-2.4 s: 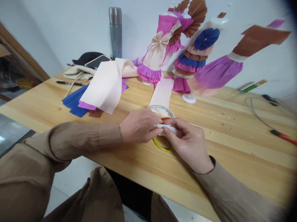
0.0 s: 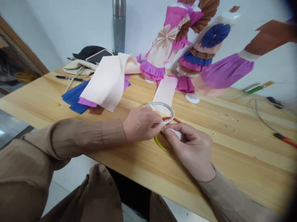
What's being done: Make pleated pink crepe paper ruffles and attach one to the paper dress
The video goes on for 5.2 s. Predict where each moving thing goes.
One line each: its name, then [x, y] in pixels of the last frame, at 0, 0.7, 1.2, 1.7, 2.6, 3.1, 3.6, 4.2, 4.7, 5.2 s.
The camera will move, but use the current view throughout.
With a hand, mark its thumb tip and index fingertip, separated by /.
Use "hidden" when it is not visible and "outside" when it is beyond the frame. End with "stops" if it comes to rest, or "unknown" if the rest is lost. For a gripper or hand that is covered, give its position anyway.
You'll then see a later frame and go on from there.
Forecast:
roll of double-sided tape: [160, 113] [161, 114] [163, 115] [162, 115] [160, 115] [160, 115] [161, 115] [162, 116] [173, 108] [168, 110]
pleated pale pink crepe paper strip: [167, 127] [168, 128] [168, 129] [166, 125] [165, 127] [165, 128] [165, 128] [165, 128] [178, 117] [170, 118]
left hand: [161, 123]/[153, 129] [163, 124]/[156, 129] [163, 125]/[155, 131] [162, 123]/[155, 129] [161, 124]/[155, 128] [160, 125]/[154, 129] [161, 126]/[154, 130] [163, 124]/[169, 113] [168, 99]/[152, 116] [167, 133]/[162, 135]
right hand: [166, 128]/[164, 132] [167, 128]/[168, 133] [166, 127]/[172, 132] [170, 127]/[176, 134] [166, 128]/[169, 133] [165, 130]/[167, 134] [166, 128]/[171, 134] [163, 129]/[165, 130] [182, 119]/[179, 122] [174, 121]/[176, 122]

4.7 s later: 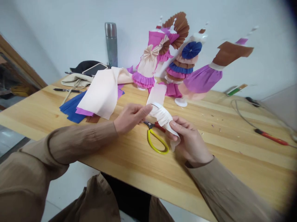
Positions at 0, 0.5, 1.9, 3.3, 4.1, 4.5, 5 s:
roll of double-sided tape: [161, 113] [157, 115] [154, 123] [152, 120] stops
pleated pale pink crepe paper strip: [166, 120] [159, 122] [158, 133] [163, 134] [159, 132] stops
left hand: [154, 106]/[144, 121] [158, 136]/[154, 138] [156, 132]/[146, 135] [152, 131]/[148, 136] [151, 129]/[144, 135] stops
right hand: [169, 122]/[168, 125] [162, 124]/[165, 125] [156, 133]/[156, 132] [170, 120]/[164, 132] [165, 130]/[165, 133] [165, 131]/[165, 131] [163, 130]/[162, 133]

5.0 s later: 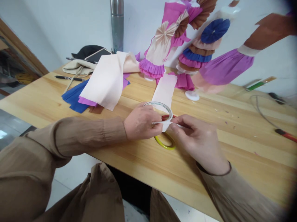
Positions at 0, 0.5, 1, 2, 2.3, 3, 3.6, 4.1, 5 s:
right hand: [171, 124]/[171, 128] [172, 123]/[173, 127] [176, 123]/[173, 126] [167, 125]/[167, 129] [168, 125]/[168, 129] [166, 126]/[165, 132] [166, 126]/[168, 131] [167, 125]/[171, 131] [169, 124]/[172, 129]

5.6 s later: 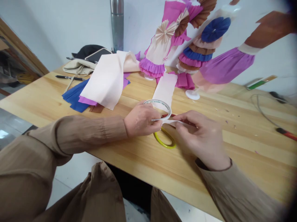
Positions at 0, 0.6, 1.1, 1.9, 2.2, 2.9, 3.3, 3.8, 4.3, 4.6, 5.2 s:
roll of double-sided tape: [157, 110] [158, 111] [158, 112] [159, 112] [161, 111] [164, 120] [177, 104] [166, 107] [170, 106] [172, 105] [162, 114]
pleated pale pink crepe paper strip: [166, 122] [165, 125] [166, 127] [166, 128] [166, 127] [166, 127] [179, 112] [165, 114] [166, 114] [168, 114] [164, 127]
right hand: [176, 123]/[172, 124] [170, 125]/[169, 129] [163, 126]/[169, 131] [162, 125]/[171, 130] [165, 124]/[176, 125] [169, 125]/[172, 127] [182, 112]/[185, 117] [170, 118]/[174, 119] [170, 118]/[175, 118] [172, 117]/[175, 117] [162, 126]/[162, 122]

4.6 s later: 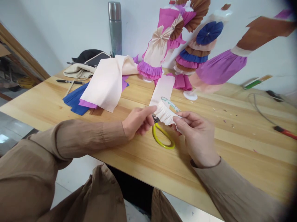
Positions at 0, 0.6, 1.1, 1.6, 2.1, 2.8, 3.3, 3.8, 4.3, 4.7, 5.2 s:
roll of double-sided tape: [169, 107] [160, 116] [160, 114] [162, 115] [160, 117] [158, 114] stops
pleated pale pink crepe paper strip: [166, 115] [162, 128] [164, 128] [163, 130] [163, 131] [162, 126] stops
left hand: [159, 106]/[152, 123] [159, 124]/[149, 129] [157, 123]/[151, 128] [160, 125]/[154, 129] [160, 126]/[155, 129] [159, 121]/[150, 128] [160, 121]/[150, 128] [160, 122]/[150, 129] [160, 122]/[150, 129] [162, 122]/[150, 128] [160, 121]/[149, 126]
right hand: [170, 118]/[173, 118] [161, 127]/[161, 123] [162, 130]/[158, 118] [165, 128]/[165, 111] [163, 129]/[166, 111] [169, 125]/[171, 130] [167, 127]/[167, 133] [164, 128]/[164, 132] [164, 126]/[170, 130] [165, 125]/[173, 129] [166, 125]/[170, 129]

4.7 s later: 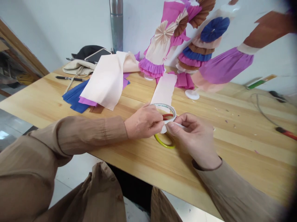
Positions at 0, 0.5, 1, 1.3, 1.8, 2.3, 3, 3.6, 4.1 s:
roll of double-sided tape: [163, 113] [161, 112] [161, 112] [162, 113] [162, 113] [173, 104] [168, 105] stops
pleated pale pink crepe paper strip: [166, 126] [165, 125] [166, 126] [166, 126] [166, 126] [173, 109] [166, 114] stops
left hand: [163, 121]/[151, 127] [162, 120]/[150, 125] [162, 121]/[150, 125] [162, 121]/[151, 126] [161, 120]/[158, 124] [167, 122]/[162, 118] [178, 131]/[168, 126] [172, 126]/[164, 124] [170, 124]/[159, 122]
right hand: [167, 124]/[174, 129] [168, 124]/[171, 129] [169, 123]/[171, 127] [170, 123]/[173, 128] [166, 125]/[167, 122] [180, 114]/[183, 116] [171, 119]/[174, 119] stops

